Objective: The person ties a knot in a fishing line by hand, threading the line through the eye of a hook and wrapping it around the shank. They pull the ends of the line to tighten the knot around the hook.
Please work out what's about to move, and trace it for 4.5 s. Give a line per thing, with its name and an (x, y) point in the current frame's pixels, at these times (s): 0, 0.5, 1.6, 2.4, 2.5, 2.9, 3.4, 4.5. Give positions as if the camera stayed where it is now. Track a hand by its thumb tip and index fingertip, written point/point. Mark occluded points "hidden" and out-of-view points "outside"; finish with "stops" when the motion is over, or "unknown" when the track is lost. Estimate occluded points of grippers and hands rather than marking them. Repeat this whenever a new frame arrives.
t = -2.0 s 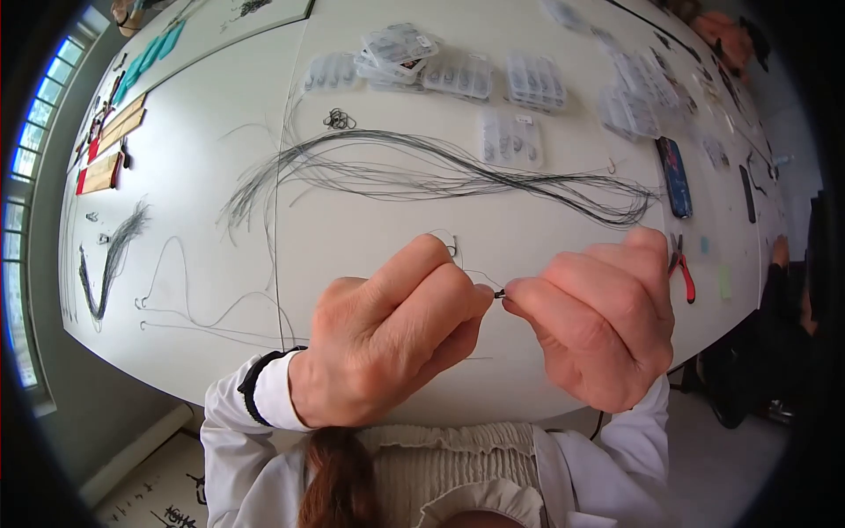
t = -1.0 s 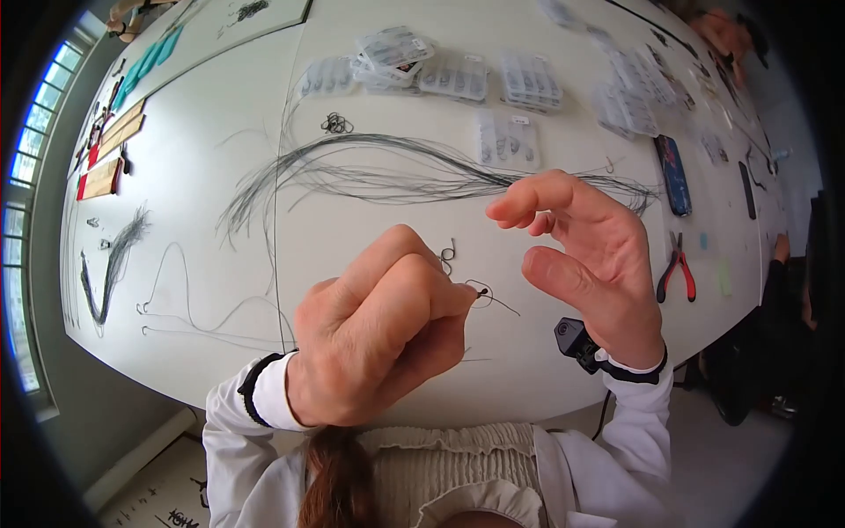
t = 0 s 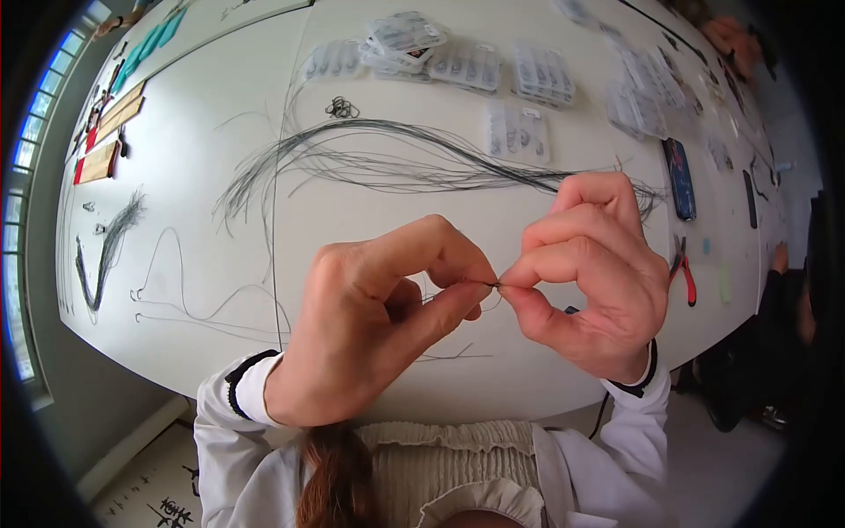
small black fishing hook: (495, 284) (463, 244) (463, 258) (515, 310) (515, 305) hidden hidden (470, 284)
thin dark fishing line strand: (495, 305) (494, 234) (469, 288) (523, 345) (522, 349) (496, 348) (488, 269) (494, 272)
left hand: (461, 293)/(470, 281) (446, 246)/(432, 259) (424, 275)/(425, 272) (476, 323)/(473, 324) (473, 321)/(471, 322) (457, 311)/(470, 309) (448, 306)/(468, 299) (451, 294)/(430, 292)
right hand: (521, 282)/(529, 272) (500, 300)/(524, 247) (518, 323)/(502, 326) (515, 286)/(517, 287) (510, 296)/(514, 300) (491, 321)/(486, 317) (506, 298)/(503, 288) (493, 315)/(507, 257)

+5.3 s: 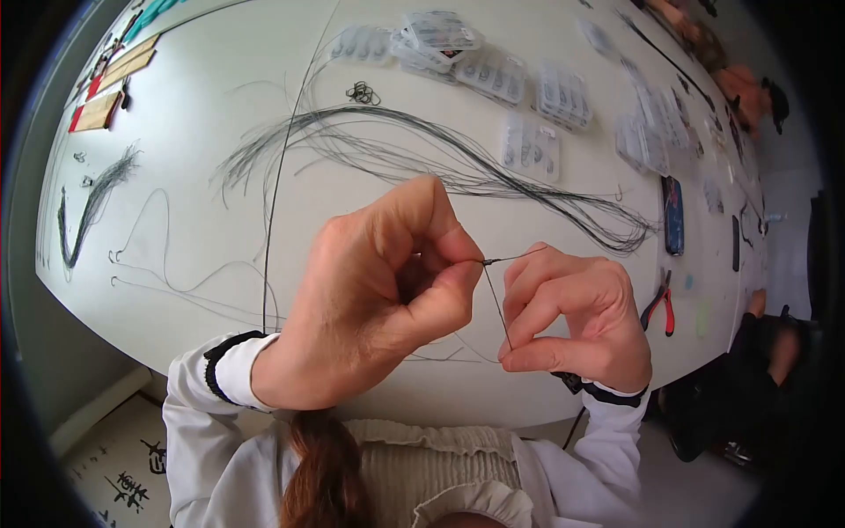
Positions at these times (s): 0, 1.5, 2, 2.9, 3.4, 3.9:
small black fishing hook: (486, 263) (502, 305) (496, 284) (500, 298) (510, 300) (509, 301)
thin dark fishing line strand: (498, 305) (540, 305) (498, 303) (527, 296) (508, 322) (470, 347)
left hand: (464, 273)/(442, 268) (468, 314)/(461, 310) (472, 294)/(453, 290) (460, 309)/(452, 302) (478, 324)/(482, 301) (481, 303)/(489, 289)
right hand: (508, 364)/(513, 348) (509, 309)/(521, 294) (493, 327)/(496, 304) (531, 320)/(535, 275) (517, 308)/(528, 296) (516, 304)/(516, 296)

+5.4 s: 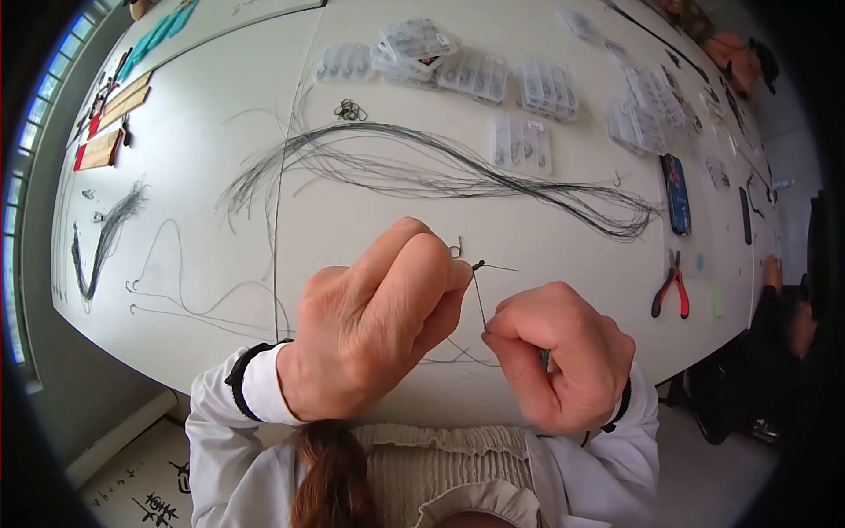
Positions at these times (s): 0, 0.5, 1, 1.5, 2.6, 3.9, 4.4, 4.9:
small black fishing hook: (477, 265) (510, 329) (487, 282) (485, 295) (476, 282) (494, 321) (481, 296) (483, 296)
thin dark fishing line strand: (481, 301) (505, 302) (482, 310) (488, 322) (473, 304) (520, 337) (489, 312) (478, 316)
left hand: (433, 278)/(442, 278) (468, 322)/(468, 324) (437, 275)/(447, 279) (433, 299)/(454, 299) (421, 296)/(445, 277) (448, 313)/(463, 329) (429, 304)/(456, 289) (427, 301)/(450, 296)
right hand: (492, 328)/(500, 315) (525, 271)/(533, 267) (489, 327)/(489, 325) (529, 342)/(522, 330) (484, 321)/(484, 313) (505, 322)/(498, 325) (503, 317)/(495, 309) (488, 332)/(492, 327)

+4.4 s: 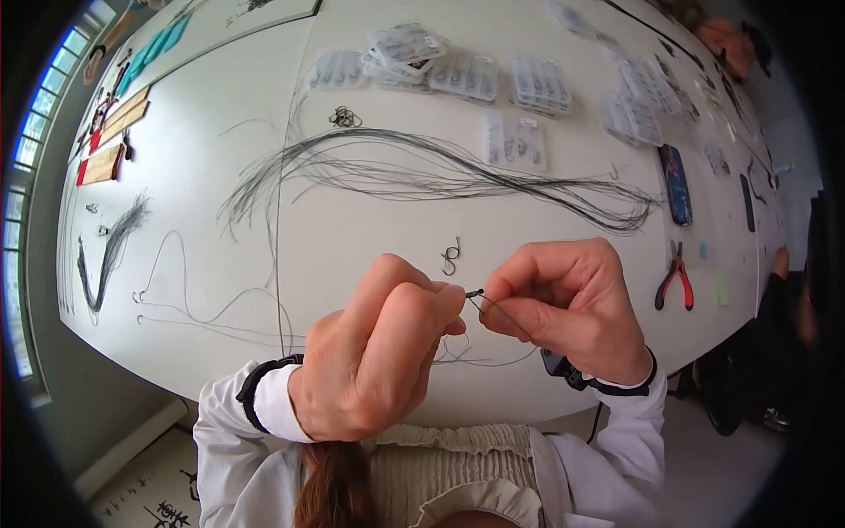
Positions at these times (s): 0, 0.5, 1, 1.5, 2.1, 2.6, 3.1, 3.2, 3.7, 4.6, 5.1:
thin dark fishing line strand: (481, 309) (470, 313) (469, 312) (496, 293) (476, 325) (466, 320) (501, 292) (501, 289) (496, 292) (479, 320) (477, 317)
left hand: (423, 303)/(447, 287) (420, 299)/(441, 294) (441, 290)/(457, 273) (427, 293)/(440, 283) (448, 301)/(458, 299) (447, 303)/(445, 301) (444, 301)/(441, 287) (447, 301)/(439, 285) (451, 302)/(435, 295) (439, 311)/(453, 302) (438, 314)/(446, 306)
right hand: (494, 312)/(487, 305) (481, 328)/(484, 323) (481, 339)/(481, 331) (463, 346)/(463, 331) (495, 299)/(490, 287) (486, 300)/(493, 290) (485, 305)/(494, 271) (498, 307)/(504, 266) (522, 298)/(523, 278) (488, 302)/(491, 306) (494, 305)/(498, 288)

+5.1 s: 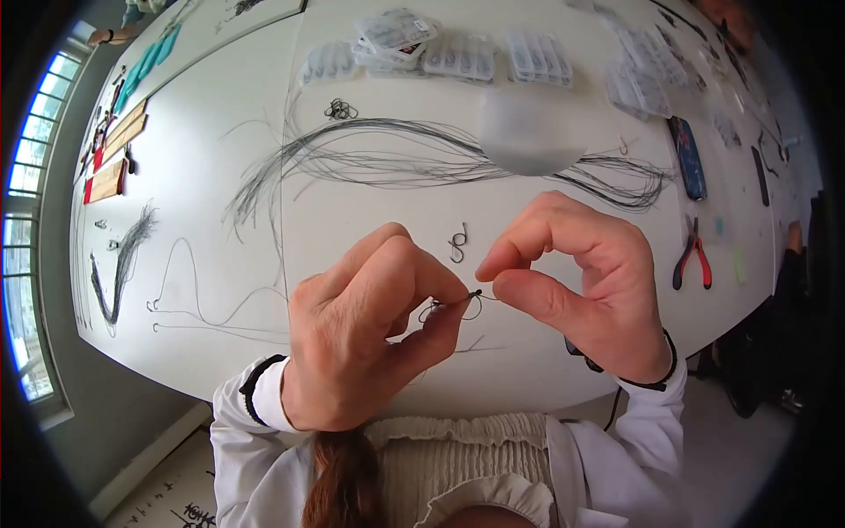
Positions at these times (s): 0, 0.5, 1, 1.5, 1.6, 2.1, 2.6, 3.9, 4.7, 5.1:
small black fishing hook: (473, 294) (483, 300) (471, 318) (467, 307) (470, 307) (471, 311) (479, 302) hidden (466, 283) (451, 268)
thin dark fishing line strand: (479, 309) (486, 329) (456, 345) (483, 324) (482, 327) (489, 330) (481, 319) (480, 320) (470, 303) (468, 283)
left hand: (439, 307)/(444, 299) (445, 315)/(443, 308) (452, 332)/(436, 322) (449, 324)/(429, 319) (451, 324)/(430, 320) (455, 333)/(434, 319) (443, 309)/(453, 291) (442, 307)/(471, 292) (442, 296)/(430, 295) (442, 292)/(418, 286)
right hand: (496, 296)/(500, 278) (506, 306)/(515, 290) (503, 312)/(496, 303) (520, 311)/(519, 297) (514, 312)/(512, 299) (507, 310)/(514, 305) (498, 306)/(511, 304) (498, 294)/(491, 310) (481, 318)/(488, 305) (511, 280)/(524, 242)

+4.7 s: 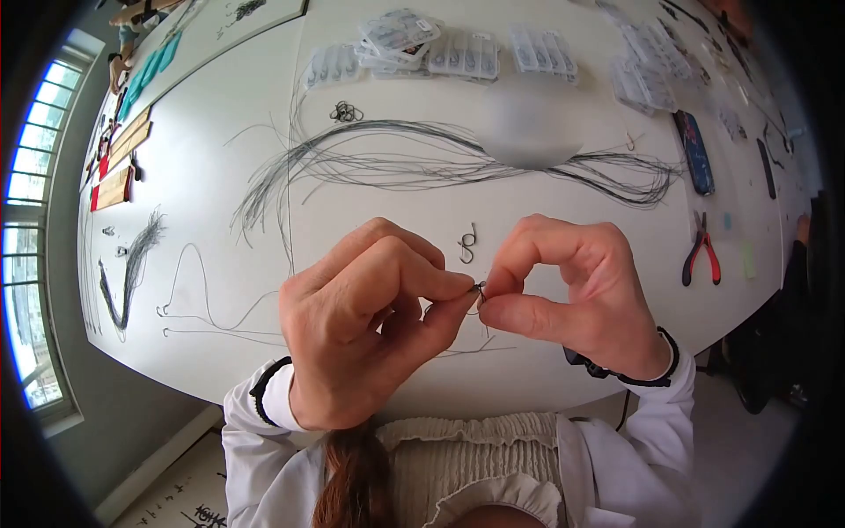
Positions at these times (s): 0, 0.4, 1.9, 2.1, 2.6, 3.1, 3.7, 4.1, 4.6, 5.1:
small black fishing hook: (477, 286) (461, 272) (486, 297) (483, 291) (479, 297) (477, 295) (477, 289) (484, 294) (487, 299) (489, 307)
thin dark fishing line strand: (481, 306) (478, 286) (492, 312) (494, 312) (486, 321) (484, 329) (489, 308) (480, 318) (490, 317) (490, 325)
left hand: (453, 299)/(441, 300) (453, 295)/(429, 291) (458, 300)/(453, 299) (452, 296)/(448, 293) (466, 309)/(451, 308) (477, 327)/(453, 308) (459, 312)/(437, 306) (464, 311)/(447, 310) (466, 313)/(452, 313) (470, 318)/(457, 318)
right hand: (492, 320)/(498, 308) (521, 283)/(534, 244) (513, 306)/(511, 292) (507, 300)/(512, 293) (507, 302)/(517, 295) (506, 292)/(517, 287) (518, 287)/(522, 280) (510, 307)/(517, 306) stops

